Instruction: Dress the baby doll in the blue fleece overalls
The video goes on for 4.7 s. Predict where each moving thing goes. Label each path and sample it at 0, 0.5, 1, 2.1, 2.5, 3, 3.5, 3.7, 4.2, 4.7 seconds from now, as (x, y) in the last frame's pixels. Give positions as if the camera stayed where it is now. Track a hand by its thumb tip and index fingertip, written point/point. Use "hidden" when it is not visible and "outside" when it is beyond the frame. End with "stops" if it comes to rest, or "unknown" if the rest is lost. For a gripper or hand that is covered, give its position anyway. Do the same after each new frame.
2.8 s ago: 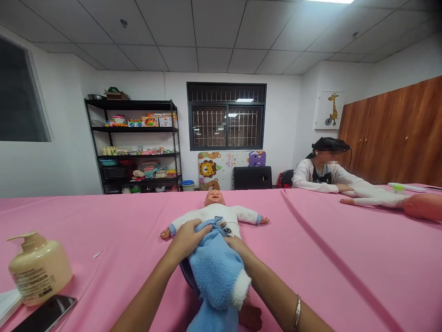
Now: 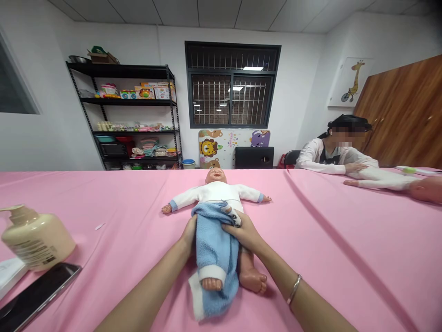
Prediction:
blue fleece overalls: (215, 249) (216, 243) (216, 244) (223, 232) (223, 239) (229, 251) (234, 263) (234, 258) (221, 236) (229, 235)
right hand: (224, 225)/(223, 217) (229, 212)/(232, 216) (223, 224)/(221, 220) (245, 202)/(241, 199) (244, 202)/(225, 206) (232, 225)/(237, 214) unknown

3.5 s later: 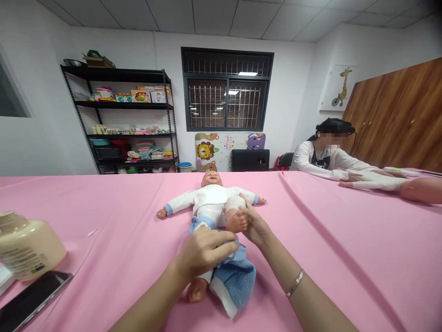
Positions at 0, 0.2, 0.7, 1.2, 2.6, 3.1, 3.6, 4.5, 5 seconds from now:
blue fleece overalls: (228, 266) (228, 261) (216, 239) (225, 239) (218, 245) (219, 234) (222, 247) stops
baby doll in white top with blue cuffs: (216, 208) (216, 208) (213, 207) (214, 208) (216, 219) (218, 215) (218, 223) stops
left hand: (224, 244)/(236, 248) (222, 237)/(229, 234) (215, 209)/(215, 207) (224, 233)/(228, 210) (202, 215)/(204, 216) (196, 214)/(200, 213) (191, 212)/(187, 218) (193, 210)/(185, 209) (187, 214)/(191, 209)

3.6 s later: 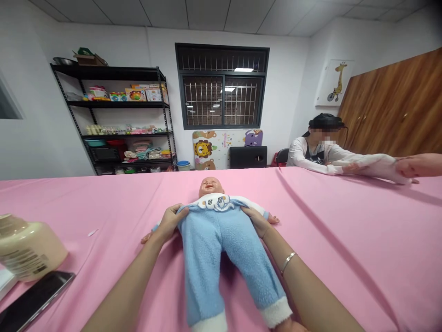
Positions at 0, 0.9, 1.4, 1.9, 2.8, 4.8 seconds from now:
left hand: (190, 209)/(186, 215) (192, 207)/(184, 206) (186, 211)/(190, 206) (202, 212)/(205, 211) (199, 216)/(194, 197) (155, 213)/(145, 214)
right hand: (240, 206)/(234, 204) (239, 205)/(242, 198) (242, 205)/(244, 203) (241, 206)/(242, 203) (146, 238)/(145, 238) (208, 178)/(213, 177)

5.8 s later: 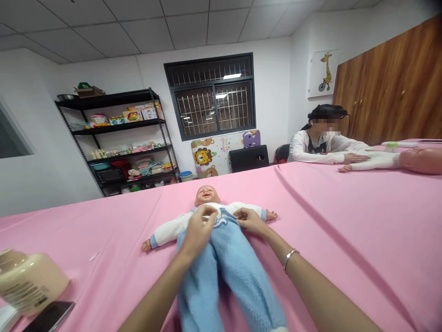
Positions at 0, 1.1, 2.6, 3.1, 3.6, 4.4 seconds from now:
blue fleece overalls: (218, 254) (219, 256) (222, 262) (213, 252) (221, 249) (217, 253)
baby doll in white top with blue cuffs: (213, 231) hidden (206, 238) (206, 231) (209, 232) (204, 234)
left hand: (215, 215)/(217, 214) (228, 213)/(234, 202) (232, 220)/(232, 218) (236, 223)/(235, 215) (211, 196)/(203, 177) (194, 226)/(191, 236)

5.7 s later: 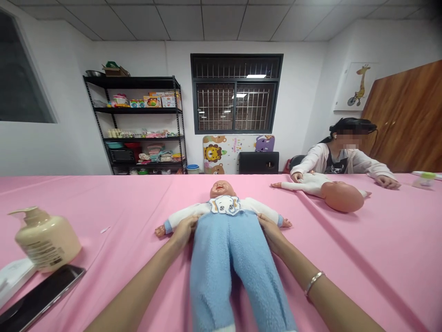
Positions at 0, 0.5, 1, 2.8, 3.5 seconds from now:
left hand: (200, 221)/(204, 221) (203, 232)/(204, 229) (202, 227)/(202, 228) (196, 214)/(199, 222) (198, 222)/(194, 217)

